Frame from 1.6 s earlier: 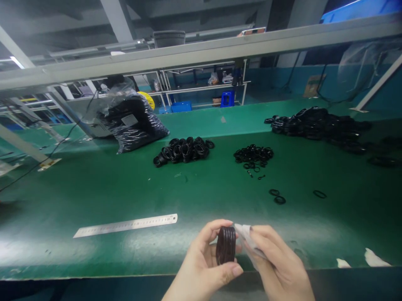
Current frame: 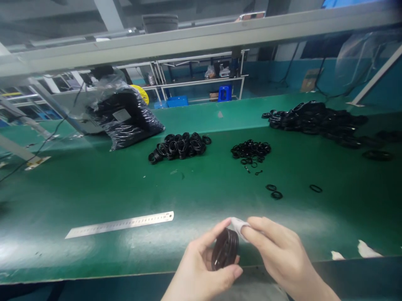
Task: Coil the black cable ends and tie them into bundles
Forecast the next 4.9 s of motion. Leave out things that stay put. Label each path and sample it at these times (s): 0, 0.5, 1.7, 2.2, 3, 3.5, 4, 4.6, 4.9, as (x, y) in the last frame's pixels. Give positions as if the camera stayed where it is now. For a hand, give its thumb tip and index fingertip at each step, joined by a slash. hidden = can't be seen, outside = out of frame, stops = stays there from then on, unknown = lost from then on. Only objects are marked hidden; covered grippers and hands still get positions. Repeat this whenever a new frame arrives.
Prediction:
large coiled black cable: (225, 249) (229, 242) (218, 187) (218, 184) (217, 189) stops
white wiping cloth: (237, 227) (251, 236) (236, 173) (233, 183) (225, 190) (226, 189) (224, 193) (225, 188) (225, 187)
left hand: (246, 272)/(231, 221) (233, 261)/(235, 228) (227, 208)/(223, 185) (226, 204)/(223, 186) (229, 205)/(226, 192) stops
right hand: (256, 239)/(239, 236) (253, 233)/(238, 224) (246, 181)/(234, 177) (244, 188)/(232, 185) (238, 193)/(226, 192) (239, 191)/(227, 191) (236, 197)/(227, 197) (239, 192)/(227, 191) (238, 193)/(226, 192)

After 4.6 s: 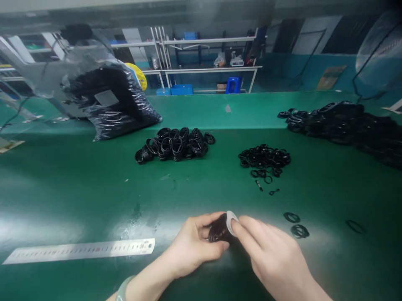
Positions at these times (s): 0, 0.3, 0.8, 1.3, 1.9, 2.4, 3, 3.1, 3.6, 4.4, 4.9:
white wiping cloth: (231, 222) (231, 220) (256, 225) (243, 218) (253, 229) (230, 224) (233, 225) (233, 224) (233, 228) (231, 229) (231, 232)
left hand: (232, 248)/(231, 216) (232, 246)/(230, 217) (229, 245)/(226, 211) (229, 247)/(226, 221) (226, 249)/(229, 214) (232, 247)/(222, 210) (233, 248)/(227, 210) (232, 249)/(228, 211) stops
right hand: (253, 236)/(232, 226) (252, 237)/(232, 226) (261, 228)/(247, 223) (252, 222)/(239, 220) (249, 217)/(236, 219) (249, 231)/(231, 226) (255, 236)/(233, 225) (256, 235)/(234, 223) (251, 242)/(233, 225) (247, 247)/(232, 228) (248, 253)/(232, 232)

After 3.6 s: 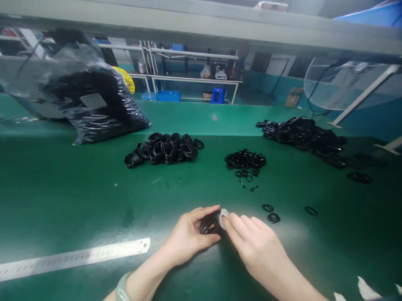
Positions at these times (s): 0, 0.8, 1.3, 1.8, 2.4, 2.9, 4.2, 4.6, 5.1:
white wiping cloth: (224, 218) (222, 219) (222, 221) (221, 223) (222, 222) (221, 216) (235, 252) (224, 229) (234, 225)
left hand: (223, 240)/(221, 207) (222, 240)/(220, 207) (221, 240)/(220, 208) (222, 239)/(221, 208) (222, 240)/(221, 209) (222, 241)/(221, 209) (219, 242)/(220, 213) (220, 242)/(220, 215) (220, 245)/(220, 216)
right hand: (238, 227)/(224, 216) (235, 232)/(222, 219) (236, 236)/(223, 222) (237, 236)/(222, 221) (238, 234)/(223, 219) (237, 225)/(223, 218) (251, 267)/(233, 256) (239, 244)/(221, 234) (247, 234)/(231, 222)

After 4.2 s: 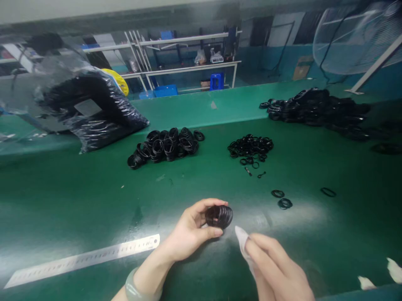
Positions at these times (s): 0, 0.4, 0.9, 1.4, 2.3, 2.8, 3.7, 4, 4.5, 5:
large coiled black cable: (219, 217) (215, 218) (221, 220) (221, 221) (225, 226) (225, 226) (222, 226) (221, 229) (222, 226) (218, 223)
white wiping cloth: (243, 244) (228, 222) (239, 217) (242, 229) (241, 255) (263, 235) (270, 264) (253, 238) (248, 232) (246, 245)
left hand: (225, 235)/(224, 205) (226, 235)/(224, 207) (226, 238)/(224, 209) (226, 238)/(225, 210) (227, 247)/(228, 215) (230, 250)/(230, 205) (220, 238)/(229, 201) (222, 247)/(229, 211) (224, 248)/(229, 208) (217, 237)/(222, 204)
right hand: (260, 258)/(241, 248) (245, 237)/(226, 227) (254, 225)/(236, 214) (264, 244)/(239, 229) (260, 261)/(240, 256) (267, 231)/(252, 218) (265, 228)/(262, 254) (231, 224)/(228, 228) (229, 223)/(229, 238) (225, 239)/(221, 242)

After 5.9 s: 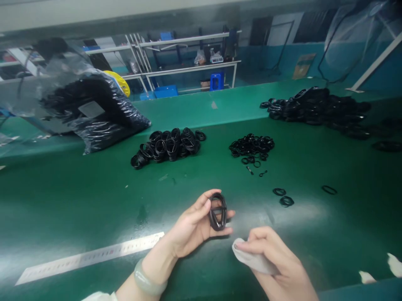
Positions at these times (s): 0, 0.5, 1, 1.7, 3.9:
large coiled black cable: (217, 212) (215, 217) (226, 222) (225, 221) outside
white wiping cloth: (252, 258) (254, 255) (242, 244) hidden outside
left hand: (211, 201)/(218, 192) (212, 203)/(219, 197) (236, 250)/(234, 209) (234, 235)/(234, 215) (237, 263)/outside
right hand: (242, 252)/(236, 252) (241, 225)/(235, 225) (229, 219)/(236, 235) (235, 215)/(225, 207) outside/(272, 274)

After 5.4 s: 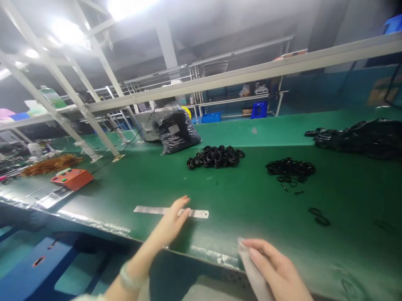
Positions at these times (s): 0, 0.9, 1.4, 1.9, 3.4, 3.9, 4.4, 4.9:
white wiping cloth: hidden (230, 214) (221, 216) (183, 198) (220, 151) stops
steel ruler: (171, 212) (169, 213) (183, 219) (168, 196) (205, 153) stops
small black cable coil: (322, 221) (322, 221) (322, 221) (322, 221) (331, 190) (401, 145) outside outside
small black cable coil: (315, 212) (315, 212) (315, 212) (315, 212) hidden hidden outside hidden
left hand: (191, 209)/(192, 200) (183, 220)/(183, 215) (177, 222)/(180, 216) (179, 190)/(177, 193) (348, 172)/(335, 182) outside outside outside

